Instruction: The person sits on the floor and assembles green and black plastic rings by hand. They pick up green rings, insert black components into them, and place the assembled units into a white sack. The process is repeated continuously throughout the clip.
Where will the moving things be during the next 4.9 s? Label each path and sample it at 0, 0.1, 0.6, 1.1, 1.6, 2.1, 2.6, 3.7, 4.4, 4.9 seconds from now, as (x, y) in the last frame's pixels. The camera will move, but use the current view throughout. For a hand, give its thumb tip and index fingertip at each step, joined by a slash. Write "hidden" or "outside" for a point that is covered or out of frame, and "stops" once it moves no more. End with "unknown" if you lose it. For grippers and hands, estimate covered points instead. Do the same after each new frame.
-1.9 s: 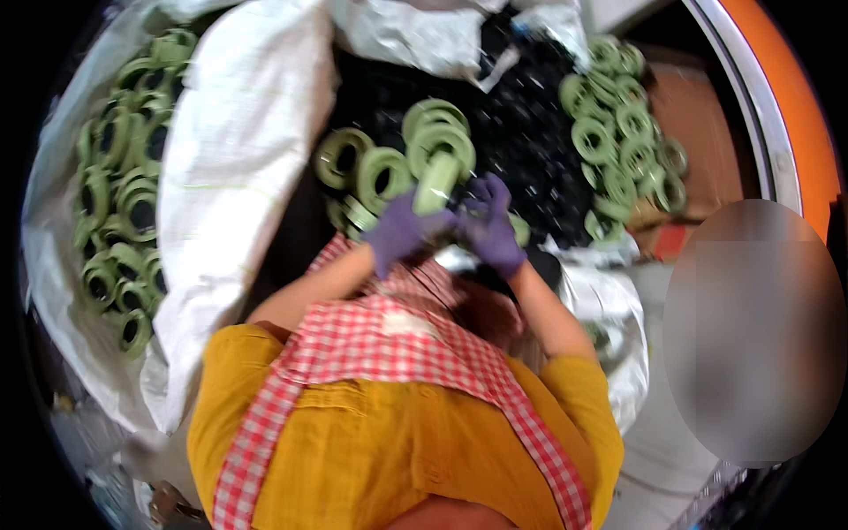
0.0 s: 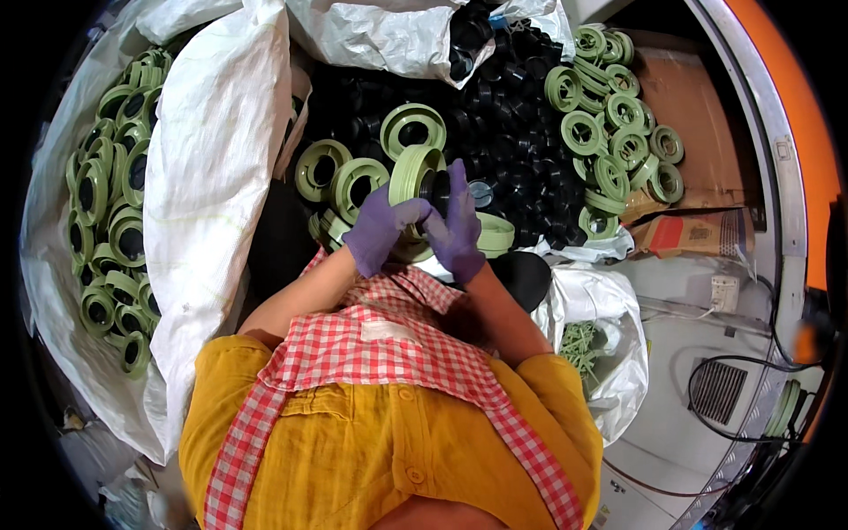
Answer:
green plastic ring: (416, 183) (416, 188) (415, 200) (173, 117) hidden hidden hidden hidden hidden hidden
green plastic ring: (359, 188) (359, 188) (359, 188) (359, 188) (365, 182) (354, 169) (393, 237) (411, 210) (402, 202) (413, 219)
black plastic cap: (436, 187) (438, 194) (436, 198) (165, 110) hidden hidden hidden hidden hidden hidden
black plastic cap: (478, 193) (478, 193) (477, 191) (475, 189) (480, 190) (485, 181) (411, 239) (425, 224) (418, 210) (428, 230)
left hand: (426, 208)/(432, 200) (422, 209)/(429, 202) (424, 230)/(423, 201) (267, 172)/(272, 144) (360, 214)/(369, 196) (372, 196)/(371, 175) (404, 239)/(415, 217) (410, 244)/(412, 204) (398, 231)/(393, 187) (407, 250)/(409, 218)
right hand: (423, 210)/(451, 168) (423, 220)/(443, 176) (434, 227)/(446, 194) (473, 195)/(485, 172) (479, 206)/(485, 179) (463, 187)/(473, 184) (414, 254)/(418, 240) (405, 248)/(411, 212) (420, 224)/(424, 201) (413, 227)/(418, 206)

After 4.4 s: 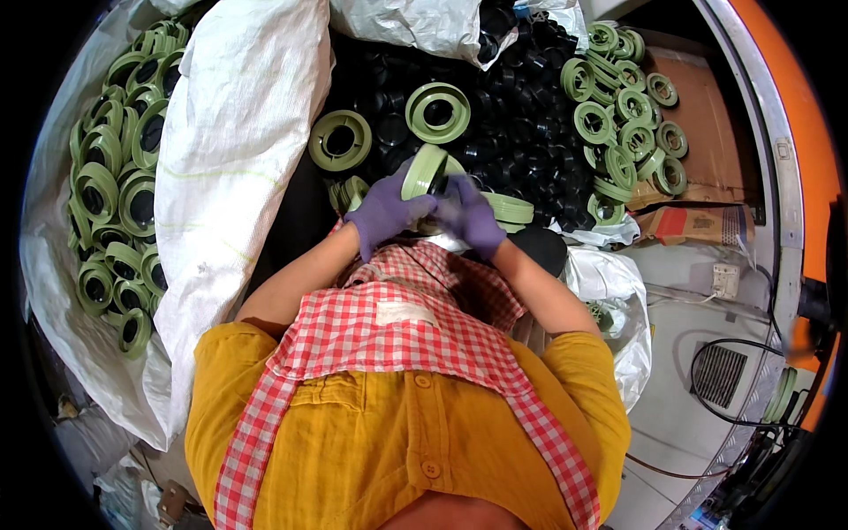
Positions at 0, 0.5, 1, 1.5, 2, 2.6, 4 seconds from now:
green plastic ring: (425, 176) (434, 194) (436, 182) (431, 183) (424, 177) (113, 196) hidden
green plastic ring: (341, 140) (341, 140) (341, 140) (341, 140) (341, 140) (343, 140) (436, 182)
black plastic cap: (441, 184) (448, 207) (450, 200) (446, 192) (435, 177) (113, 199) hidden
left hand: (427, 201)/(419, 159) (432, 222)/(433, 191) (440, 212)/(437, 178) (436, 207)/(439, 179) (427, 183)/(425, 162) (374, 169)/(352, 134) (447, 203)/(443, 188)
right hand: (445, 197)/(448, 176) (438, 199)/(442, 180) (444, 210)/(445, 185) (441, 205)/(451, 187) (456, 182)/(475, 156) (473, 159)/(487, 146) (445, 207)/(445, 173)

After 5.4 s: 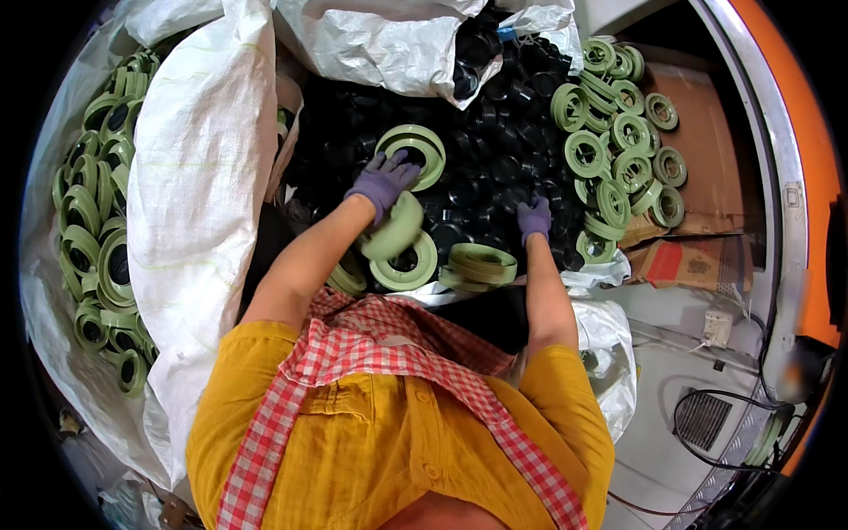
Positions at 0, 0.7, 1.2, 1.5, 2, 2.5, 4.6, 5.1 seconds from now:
green plastic ring: (411, 156) (422, 224) (414, 244) (412, 250) (406, 271) (382, 214) hidden hidden
green plastic ring: (392, 227) (392, 227) (392, 227) (392, 227) (392, 227) hidden (346, 201) hidden
black plastic cap: (527, 196) (420, 224) (432, 259) (430, 260) (423, 285) (397, 217) hidden hidden
left hand: (393, 191)/(417, 167) (392, 229)/(395, 202) (426, 279)/(426, 243) (421, 282)/(427, 266) (423, 285)/(430, 258) (385, 240)/(382, 224) (356, 237)/(344, 204) (471, 286)/(476, 258)
right hand: (517, 205)/(534, 198) (444, 220)/(435, 204) (412, 284)/(417, 250) (408, 297)/(427, 247) (416, 298)/(415, 271) (414, 266)/(425, 294) (451, 223)/(453, 221) (474, 240)/(490, 233)

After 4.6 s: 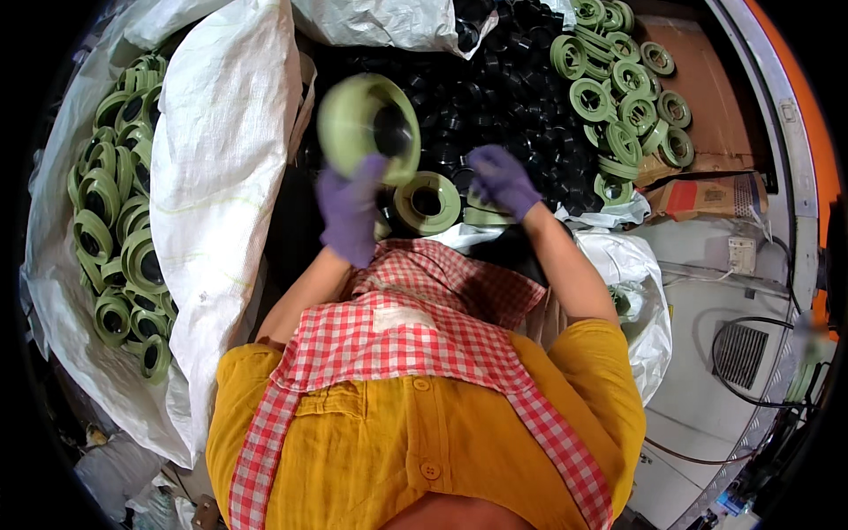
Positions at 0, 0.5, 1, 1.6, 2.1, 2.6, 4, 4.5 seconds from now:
green plastic ring: (485, 201) (509, 200) (445, 143) (423, 185) (433, 177) (429, 181) (406, 159) (119, 240)
black plastic cap: hidden hidden hidden (453, 188) (457, 171) (451, 184) (422, 156) (117, 243)
left hand: (381, 166)/(367, 142) (497, 226)/(499, 200) (423, 166)/(427, 150) (446, 192)/(448, 178) (446, 198)/(445, 169) (440, 197)/(442, 181) (415, 181)/(405, 154) (444, 229)/(442, 218)
right hand: (471, 166)/(472, 166) (495, 189)/(510, 183) (498, 147)/(497, 138) (442, 215)/(432, 190) (448, 194)/(454, 169) (440, 220)/(433, 194) (443, 224)/(453, 245) (494, 179)/(510, 153)

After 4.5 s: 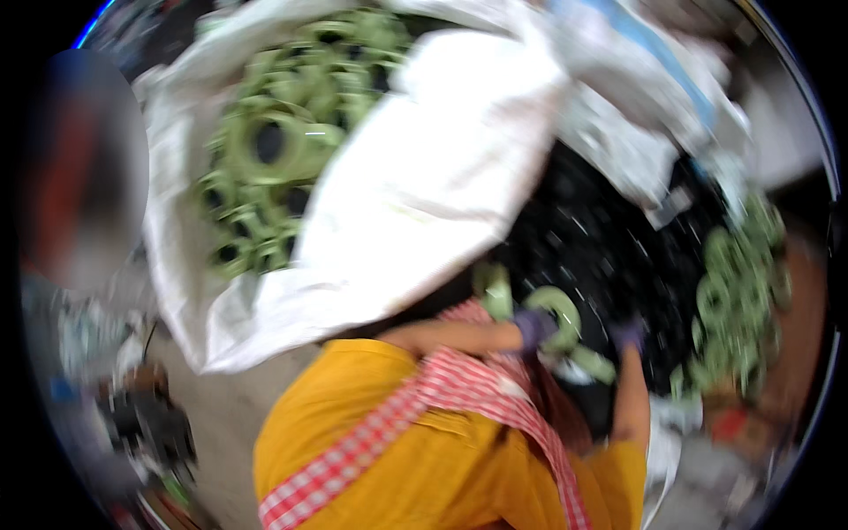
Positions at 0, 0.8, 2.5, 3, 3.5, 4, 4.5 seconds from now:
green plastic ring: (551, 319) (552, 334) (555, 321) (536, 332) (555, 312) (565, 300) (561, 293)
black plastic cap: hidden hidden (556, 326) (536, 337) (560, 320) (575, 308) (569, 298)
left hand: (546, 336)/(550, 327) (574, 316)/(578, 307) (572, 317)/(572, 317) (554, 334)/(561, 324) (566, 327)/(571, 316) (564, 330)/(575, 298) (565, 319)/(567, 301)
right hand: (604, 318)/(628, 303) (563, 336)/(568, 312) (559, 343)/(559, 324) (540, 352)/(544, 333) (547, 340)/(567, 315) (582, 324)/(577, 304) (570, 332)/(555, 332)

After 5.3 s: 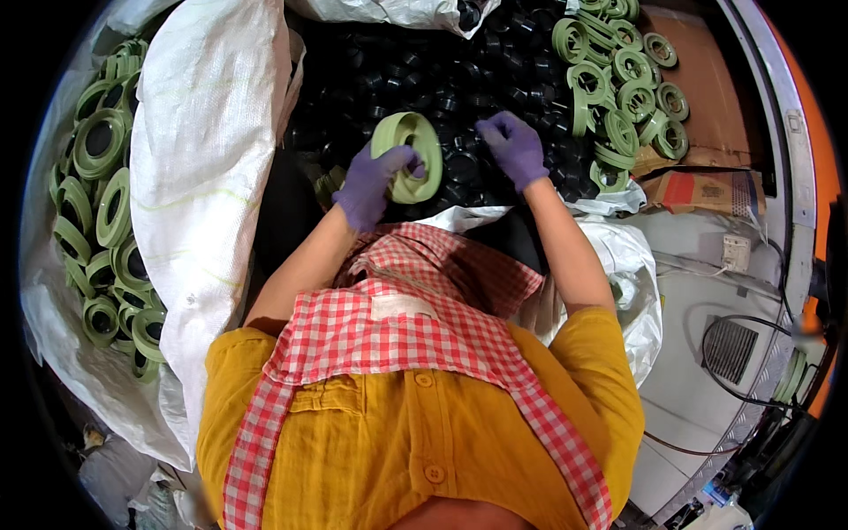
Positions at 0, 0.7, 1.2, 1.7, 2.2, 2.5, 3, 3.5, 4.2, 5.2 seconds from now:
green plastic ring: (405, 156) (405, 200) (407, 171) hidden hidden hidden hidden hidden hidden hidden
green plastic ring: (339, 199) (339, 199) (339, 199) (339, 199) (367, 124) (395, 157) (403, 205) (394, 175) hidden hidden
green plastic ring: (327, 188) (327, 188) (327, 188) (327, 188) (327, 188) (327, 188) (327, 188) (328, 187) (329, 186) (428, 145)
black plastic cap: (485, 132) (418, 198) (429, 171) hidden hidden hidden hidden hidden hidden hidden
black plastic cap: hidden hidden hidden (463, 158) (474, 146) (419, 143) (426, 202) (416, 158) hidden hidden
black plastic cap: hidden hidden hidden hidden hidden hidden hidden hidden (412, 179) (446, 152)
left hand: (420, 175)/(420, 160) (415, 179)/(429, 169) (420, 185)/(420, 165) (344, 132)/(335, 88) (386, 156)/(373, 121) (407, 157)/(412, 137) (423, 181)/(429, 173) (413, 169)/(411, 152) (351, 235)/(363, 213) (454, 193)/(438, 126)
right hand: (471, 148)/(476, 136) (422, 221)/(419, 200) (439, 181)/(434, 172) (461, 169)/(473, 146) (460, 154)/(482, 139) (422, 166)/(425, 143) (435, 198)/(418, 176) (438, 182)/(427, 187) (413, 195)/(417, 167) (461, 123)/(447, 115)

